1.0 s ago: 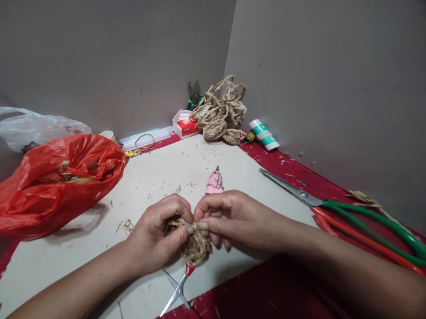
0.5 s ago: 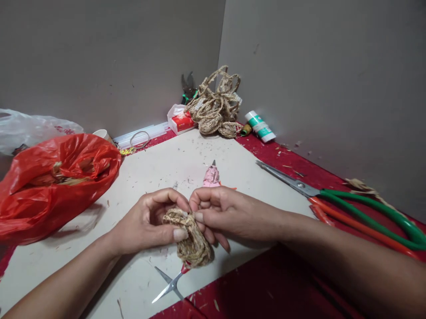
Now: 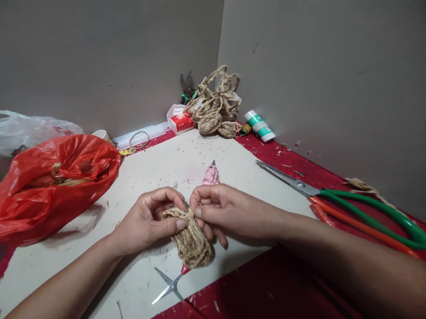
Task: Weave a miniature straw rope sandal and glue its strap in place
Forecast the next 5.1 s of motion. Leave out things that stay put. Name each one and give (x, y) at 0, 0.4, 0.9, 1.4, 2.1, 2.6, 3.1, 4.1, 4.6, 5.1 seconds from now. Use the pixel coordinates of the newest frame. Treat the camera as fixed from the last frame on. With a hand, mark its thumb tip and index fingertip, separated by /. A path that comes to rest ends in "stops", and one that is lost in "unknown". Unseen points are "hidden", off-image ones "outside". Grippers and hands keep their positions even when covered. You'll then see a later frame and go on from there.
miniature woven straw sandal: (190, 237) (191, 236) (196, 242) (194, 232) (194, 219) (196, 221) (204, 247) (191, 210) (182, 196) (177, 197)
left hand: (188, 222)/(185, 212) (192, 226)/(187, 212) (193, 228)/(187, 215) (191, 218)/(181, 206) (180, 202)/(178, 199) (174, 207)/(183, 201) (191, 211)/(197, 227) (170, 209)/(192, 200) (172, 206)/(183, 197) (168, 214)/(184, 191)
right hand: (193, 215)/(193, 215) (188, 211)/(198, 219) (195, 220)/(203, 223) (194, 209)/(185, 216) (191, 199)/(196, 209) (194, 199)/(197, 210) (194, 222)/(196, 235) (216, 169)/(206, 166) (190, 225)/(186, 219) (200, 206)/(197, 202)

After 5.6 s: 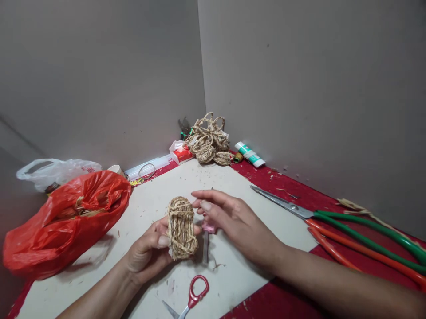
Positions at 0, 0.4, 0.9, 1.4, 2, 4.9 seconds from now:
miniature woven straw sandal: (182, 228) (177, 221) (174, 218) (180, 223) (175, 213) (185, 220)
pink hot glue gun: (210, 226) (210, 226) (210, 226) (210, 226) (210, 226) (236, 236)
left hand: (171, 243)/(189, 222) (170, 234)/(183, 222) (167, 234)/(182, 218) (172, 240)/(184, 225) (168, 228)/(180, 210) (179, 232)/(178, 227)
right hand: (200, 205)/(190, 202) (195, 244)/(187, 233) (197, 243)/(190, 237) (196, 218)/(190, 207) (211, 210)/(213, 224) (209, 248)/(198, 231)

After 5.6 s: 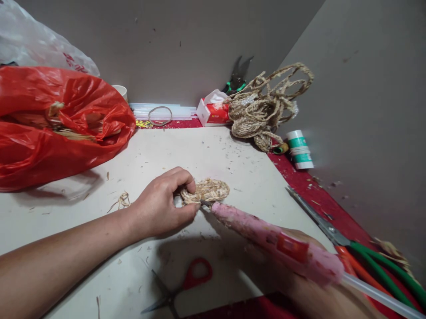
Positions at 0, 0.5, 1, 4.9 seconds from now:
miniature woven straw sandal: (205, 192) (206, 191) (205, 191) (215, 213)
pink hot glue gun: (278, 241) (287, 236) hidden hidden
left hand: (191, 203)/(193, 197) (190, 204)/(194, 196) (190, 204)/(193, 194) (211, 213)/(206, 218)
right hand: (236, 243)/(214, 218) (248, 239)/(224, 222) unknown

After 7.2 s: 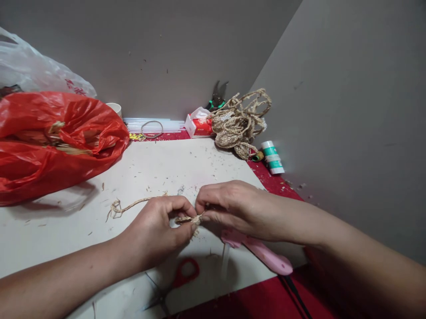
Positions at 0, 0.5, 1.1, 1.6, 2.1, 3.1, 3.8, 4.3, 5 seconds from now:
miniature woven straw sandal: (194, 222) (196, 222) (198, 221) (197, 226) (197, 229) (199, 233) (206, 227) (207, 234) (228, 227)
left hand: (200, 224)/(198, 226) (198, 220)/(201, 192) (196, 213)/(195, 182) (199, 215)/(197, 192) (199, 218)/(192, 193) (207, 241)/(201, 221) (205, 248)/(206, 229) (205, 247)/(207, 230) (176, 183)/(173, 183)
right hand: (206, 215)/(206, 222) (207, 215)/(208, 217) (210, 213)/(206, 212) (209, 215)/(206, 214) (206, 220)/(203, 225) (206, 228)/(212, 239) (212, 230)/(225, 245) (206, 229)/(212, 235) (245, 247)/(238, 205)

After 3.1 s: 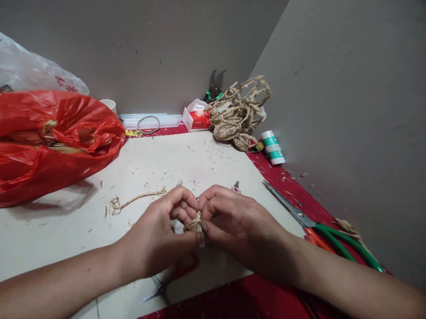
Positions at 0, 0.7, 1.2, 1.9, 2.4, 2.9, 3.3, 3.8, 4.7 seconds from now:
miniature woven straw sandal: (196, 227) (203, 220) (204, 227) (218, 219) (182, 211) (168, 204) (162, 205) (187, 195) hidden
left hand: (204, 234)/(198, 214) (203, 240)/(203, 223) (201, 239)/(203, 223) (165, 176)/(163, 177) (170, 182)/(197, 200) (145, 170)/(181, 179) (142, 177)/(177, 205) (167, 179)/(197, 178) (176, 173)/(179, 148)
right hand: (204, 221)/(210, 232) (209, 223)/(223, 237) (202, 223)/(210, 228) (234, 238)/(229, 196) (206, 217)/(190, 196) (195, 244)/(191, 228) (174, 257)/(160, 232) (184, 247)/(199, 217) unknown

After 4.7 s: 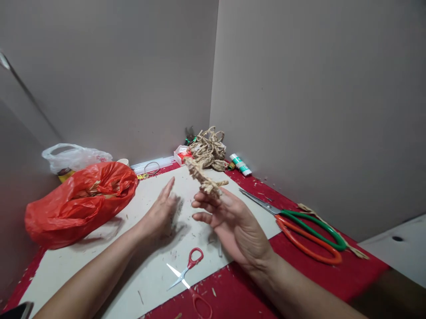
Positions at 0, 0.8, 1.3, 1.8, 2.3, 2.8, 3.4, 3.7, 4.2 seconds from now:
miniature woven straw sandal: (202, 178) (204, 184) (198, 193) (185, 202) (184, 196) (175, 198) (175, 199) (179, 199) (178, 200)
short frayed straw rope piece: hidden hidden (147, 247) (172, 267) (162, 240) stops
left hand: (175, 192)/(176, 180) (174, 220)/(168, 198) (140, 192)/(177, 192) (172, 200)/(198, 210) (158, 194)/(164, 196) (174, 216)/(169, 203) (171, 218)/(175, 212) (176, 212)/(173, 215) (174, 210)/(167, 208)
right hand: (217, 194)/(210, 191) (219, 196)/(209, 193) (215, 211)/(204, 206) (203, 211)/(191, 207) (198, 211)/(192, 207) (185, 211)/(183, 207) (183, 216)/(183, 211) (180, 223)/(183, 212) (180, 218)/(180, 215)

